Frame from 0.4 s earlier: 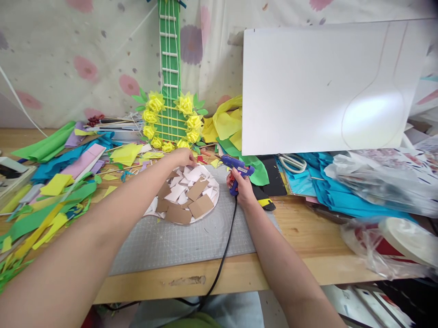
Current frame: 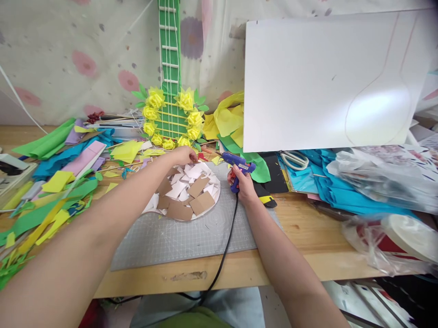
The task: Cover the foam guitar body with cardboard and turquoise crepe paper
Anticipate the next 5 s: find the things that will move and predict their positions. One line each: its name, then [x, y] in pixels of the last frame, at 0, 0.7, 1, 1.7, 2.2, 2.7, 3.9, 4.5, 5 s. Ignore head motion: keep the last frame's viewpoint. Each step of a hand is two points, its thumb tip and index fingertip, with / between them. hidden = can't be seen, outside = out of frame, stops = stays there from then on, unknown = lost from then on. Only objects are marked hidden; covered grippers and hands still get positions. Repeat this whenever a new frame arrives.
blue hot glue gun: [239, 164] [237, 164] [238, 163] [240, 164] [240, 163] [242, 165] [234, 170] stops
left hand: [191, 164]/[196, 162] [192, 166]/[198, 163] [194, 161]/[192, 158] [198, 165]/[190, 163] [196, 166]/[195, 163] [202, 163]/[192, 158] [138, 163]/[133, 157] [136, 181]/[137, 176] [129, 173]/[132, 171]
right hand: [233, 165]/[232, 174] [233, 165]/[232, 173] [234, 165]/[232, 173] [236, 164]/[234, 172] [237, 163]/[234, 172] [238, 164]/[235, 173] [226, 170]/[225, 177] [223, 173]/[229, 174] [224, 175]/[230, 177]

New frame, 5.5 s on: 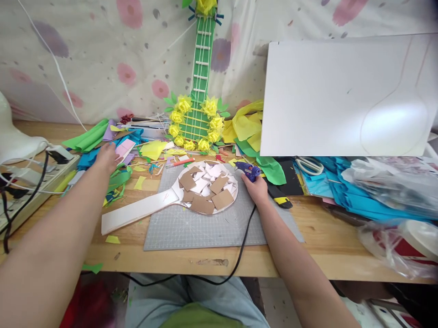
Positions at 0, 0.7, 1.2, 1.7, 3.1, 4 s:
small turquoise crepe paper piece: [118, 146] [129, 131] [152, 170] [155, 176] [100, 155] [103, 160]
long turquoise crepe paper sheet: [352, 195] [352, 195] [352, 195] [352, 195] [352, 195] [375, 178]
left hand: [118, 139]/[114, 143] [104, 113]/[108, 115] [138, 153]/[125, 153] [139, 164]/[133, 153] [142, 159]/[139, 155] [162, 173]/[166, 168]
right hand: [242, 175]/[246, 177] [242, 175]/[247, 177] [240, 179]/[254, 167] [244, 167]/[259, 154] [271, 170]/[269, 168] [384, 151]/[386, 141]

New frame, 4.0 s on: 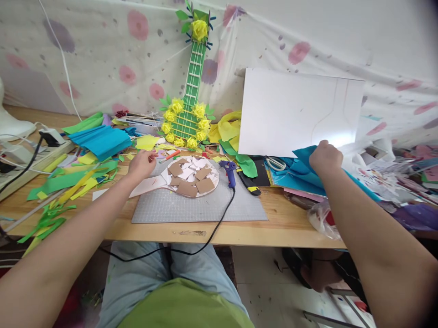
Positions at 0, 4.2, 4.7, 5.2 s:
long turquoise crepe paper sheet: [315, 170] [219, 175] [200, 173] [167, 187]
left hand: [154, 159]/[158, 157] [156, 130]/[160, 128] unknown
right hand: [319, 151]/[321, 145] [267, 167]/[271, 159] [244, 162]/[246, 154] [227, 163]/[232, 164]

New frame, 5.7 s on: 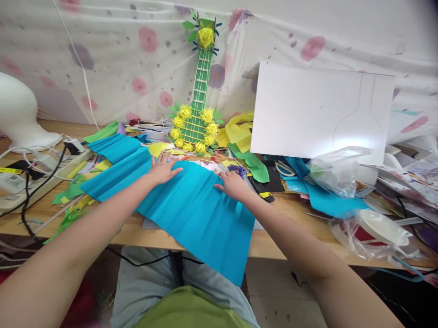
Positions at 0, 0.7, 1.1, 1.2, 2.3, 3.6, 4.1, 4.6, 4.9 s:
long turquoise crepe paper sheet: [192, 208] [192, 212] [192, 212] [192, 212] [195, 181] [175, 208] [179, 196] [182, 187] [182, 191]
left hand: [180, 167]/[176, 158] [148, 175]/[138, 171] [156, 180]/[149, 174] [157, 185]/[155, 172] [182, 132]/[175, 124] unknown
right hand: [214, 185]/[220, 177] [201, 172]/[208, 173] [205, 172]/[209, 173] [205, 173]/[210, 174] [216, 156]/[218, 147] [194, 189]/[198, 177] [190, 168]/[187, 167] [205, 168]/[209, 158] [199, 172]/[201, 161]

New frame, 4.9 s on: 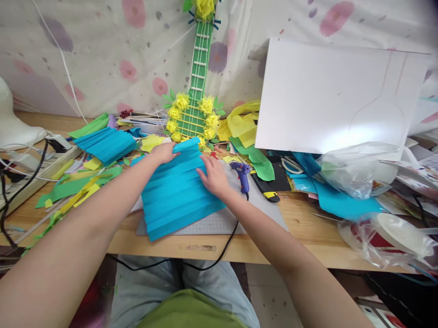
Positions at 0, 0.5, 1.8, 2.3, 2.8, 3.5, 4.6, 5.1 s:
white foam guitar cutout with cardboard pieces: [137, 205] [137, 205] [131, 210] [123, 218] [129, 225] [131, 228] [170, 213] [191, 202]
long turquoise crepe paper sheet: [179, 191] [176, 193] [177, 192] [174, 188] [166, 166] [161, 168] [174, 167] [173, 164]
right hand: [197, 171]/[200, 158] [182, 195]/[183, 175] [192, 221]/[186, 188] unknown

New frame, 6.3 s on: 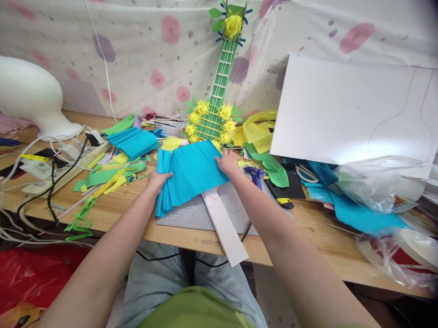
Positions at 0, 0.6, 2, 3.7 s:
long turquoise crepe paper sheet: [191, 174] [192, 173] [193, 173] [182, 170]
white-handled scissors: [307, 174] hidden [305, 166] [208, 161]
right hand: [215, 156]/[222, 149] [272, 168]/[272, 169] [305, 170]/[303, 168] [216, 155]/[213, 166]

